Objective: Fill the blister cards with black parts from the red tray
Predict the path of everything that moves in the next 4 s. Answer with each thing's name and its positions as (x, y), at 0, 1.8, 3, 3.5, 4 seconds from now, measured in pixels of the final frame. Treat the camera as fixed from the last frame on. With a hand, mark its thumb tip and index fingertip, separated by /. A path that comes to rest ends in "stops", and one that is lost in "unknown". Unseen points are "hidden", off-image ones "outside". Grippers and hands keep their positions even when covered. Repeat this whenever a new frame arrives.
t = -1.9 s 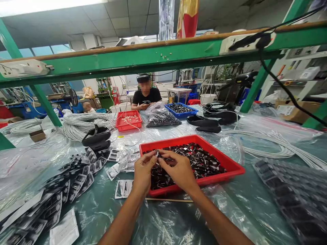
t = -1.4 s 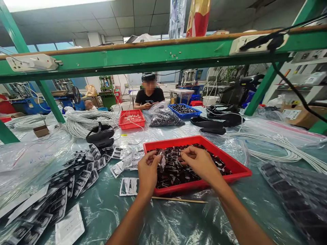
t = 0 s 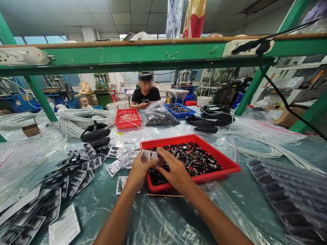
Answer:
white-backed blister card: (150, 157) (140, 157) (147, 167) (134, 155) (119, 171)
left hand: (157, 156)/(154, 150) (144, 161)/(144, 161) (156, 168)/(152, 165) (141, 154)/(136, 150) (82, 230)/(83, 214)

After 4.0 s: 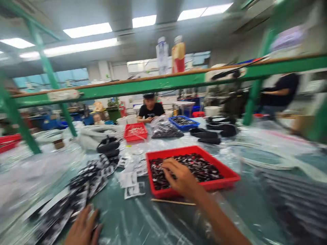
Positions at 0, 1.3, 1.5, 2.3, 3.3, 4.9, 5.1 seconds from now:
wooden stick: (174, 202) (175, 183) (161, 186) (161, 203) (152, 211) (178, 212) (190, 224)
white-backed blister card: hidden (152, 237) (151, 238) (150, 241) (142, 242) hidden (158, 170)
left hand: (96, 229)/(97, 215) outside/(148, 223) outside/(148, 224) outside/(148, 221) outside/(141, 224) unknown
right hand: (165, 169)/(159, 170) (154, 189)/(163, 215) (142, 190)/(152, 214) (140, 212)/(140, 226) (133, 210)/(138, 235) (188, 209)/(186, 211) (175, 168)/(171, 167)

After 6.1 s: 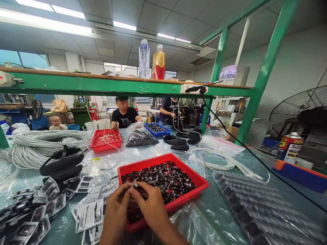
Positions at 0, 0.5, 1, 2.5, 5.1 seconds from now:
white-backed blister card: (134, 194) (127, 191) (135, 180) (135, 181) (82, 219)
left hand: (133, 187)/(133, 185) (124, 180)/(123, 179) (136, 187)/(133, 178) (132, 184)/(132, 180) unknown
right hand: (132, 187)/(130, 183) (148, 174)/(145, 170) (138, 186)/(134, 176) (135, 191)/(131, 181) outside

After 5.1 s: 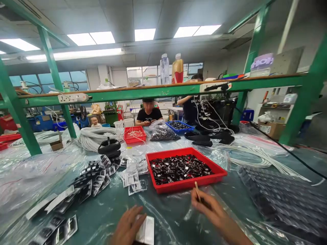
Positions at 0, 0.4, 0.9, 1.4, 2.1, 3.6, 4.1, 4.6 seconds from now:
wooden stick: (198, 195) (158, 187) (153, 187) (154, 185) (157, 203) hidden hidden hidden
white-backed blister card: hidden (154, 219) (151, 223) (149, 224) (147, 229) (140, 196) (154, 153) (160, 162)
right hand: (191, 197)/(197, 206) (156, 172)/(159, 192) (143, 183)/(152, 201) (143, 182)/(151, 199) (142, 200)/(149, 218) unknown

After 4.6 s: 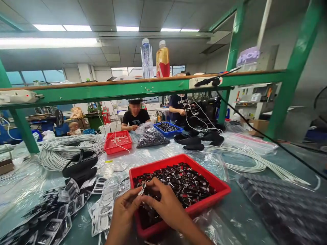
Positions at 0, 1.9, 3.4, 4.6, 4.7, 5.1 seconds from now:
white-backed blister card: (143, 191) (133, 188) (135, 190) outside stops
left hand: (142, 195)/(141, 188) (137, 188)/(133, 184) (140, 195)/(135, 183) outside outside outside

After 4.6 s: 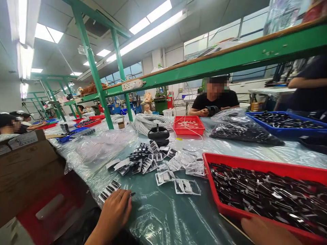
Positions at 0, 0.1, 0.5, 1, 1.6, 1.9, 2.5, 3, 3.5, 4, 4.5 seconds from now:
wooden stick: (232, 225) (232, 225) (241, 243) (237, 210) (229, 222) (255, 213) (221, 215) (237, 217) (226, 223) (227, 207) (240, 219)
white-backed blister card: hidden (137, 211) (187, 227) outside outside outside outside outside outside outside (197, 183)
left hand: (131, 198)/(134, 193) (141, 198)/(144, 200) (194, 236)/(184, 209) outside/(217, 231) outside/(219, 238) outside/(207, 224) outside/(208, 235) outside/(202, 229) outside/(203, 241) outside/(199, 230) (193, 190)/(179, 172)

